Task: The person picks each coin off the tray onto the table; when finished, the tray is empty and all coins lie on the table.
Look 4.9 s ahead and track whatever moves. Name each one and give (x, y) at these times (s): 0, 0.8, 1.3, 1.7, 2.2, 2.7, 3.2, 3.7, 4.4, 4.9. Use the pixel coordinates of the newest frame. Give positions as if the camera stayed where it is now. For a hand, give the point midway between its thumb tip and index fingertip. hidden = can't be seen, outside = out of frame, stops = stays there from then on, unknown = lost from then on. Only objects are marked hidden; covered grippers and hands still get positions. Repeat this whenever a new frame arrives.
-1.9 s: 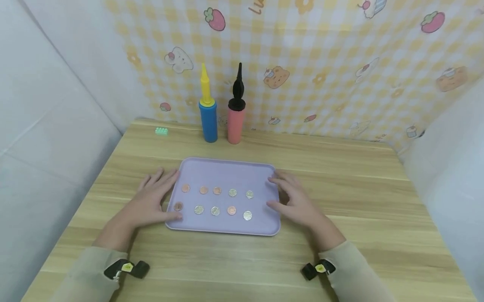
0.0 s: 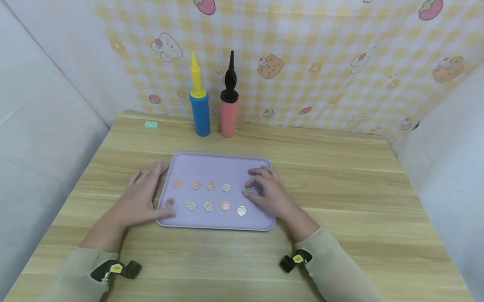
small silver coin: (246, 191) (246, 190) (245, 189) (247, 186) (250, 183) (272, 174) (282, 175) (279, 176) stops
left hand: (167, 187) (160, 179) (157, 174) (158, 176) (164, 179) (169, 186) (171, 191) stops
right hand: (243, 192) (238, 193) (240, 192) (242, 187) (244, 184) (267, 175) (277, 176) (274, 178) stops

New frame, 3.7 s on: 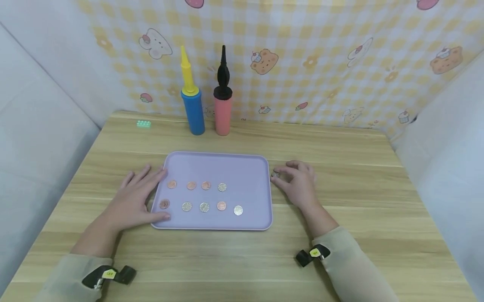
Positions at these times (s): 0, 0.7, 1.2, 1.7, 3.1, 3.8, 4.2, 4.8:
silver coin: (238, 211) (238, 211) (238, 211) (238, 211) (244, 215) (245, 208) (245, 204) (245, 202)
right hand: (271, 176) (271, 175) (267, 174) (238, 209) (241, 218) (238, 218) (240, 208) (240, 204)

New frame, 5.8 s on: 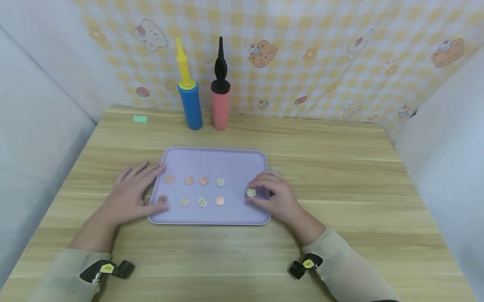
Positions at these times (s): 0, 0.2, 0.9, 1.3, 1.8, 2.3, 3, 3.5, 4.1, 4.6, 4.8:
silver coin: (251, 193) (259, 195) (278, 194) (276, 196) (275, 196) (275, 197) hidden hidden (275, 198) stops
right hand: (245, 196) (253, 198) (273, 197) (272, 200) (271, 201) (272, 201) (270, 192) (247, 197) (218, 200) (213, 202) (214, 203)

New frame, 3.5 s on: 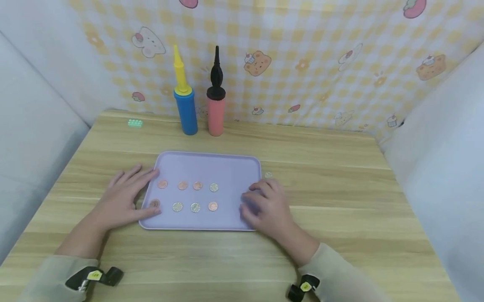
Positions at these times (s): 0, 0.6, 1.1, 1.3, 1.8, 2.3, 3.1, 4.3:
right hand: (241, 202) (212, 204) (207, 207) (207, 208) (209, 210) (207, 213) (207, 207) (211, 209)

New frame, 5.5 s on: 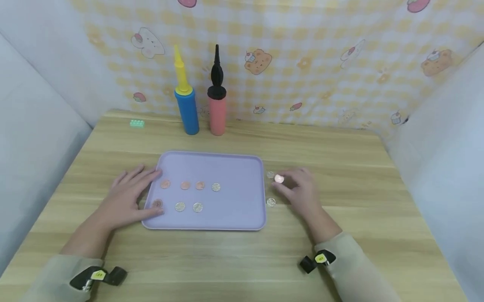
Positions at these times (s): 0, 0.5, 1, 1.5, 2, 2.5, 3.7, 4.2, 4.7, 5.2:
copper coin: (279, 179) (291, 174) (289, 175) (289, 176) (289, 175) (289, 176) hidden (289, 176) stops
right hand: (272, 182) (286, 175) (286, 176) (286, 177) (286, 177) (286, 177) (267, 169) (238, 172) (219, 182) (211, 185)

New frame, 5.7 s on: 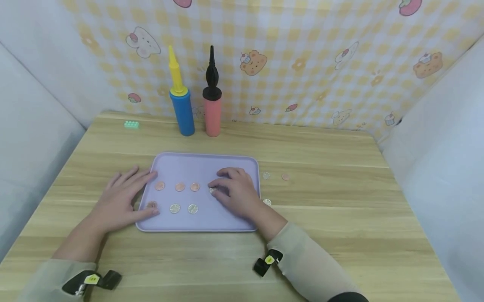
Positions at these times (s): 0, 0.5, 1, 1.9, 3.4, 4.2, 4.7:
silver coin: (212, 190) (214, 190) (216, 188) hidden (216, 194) (231, 195) (262, 198)
right hand: (208, 191) (210, 192) (210, 190) (208, 192) (207, 198) (222, 198) (253, 202)

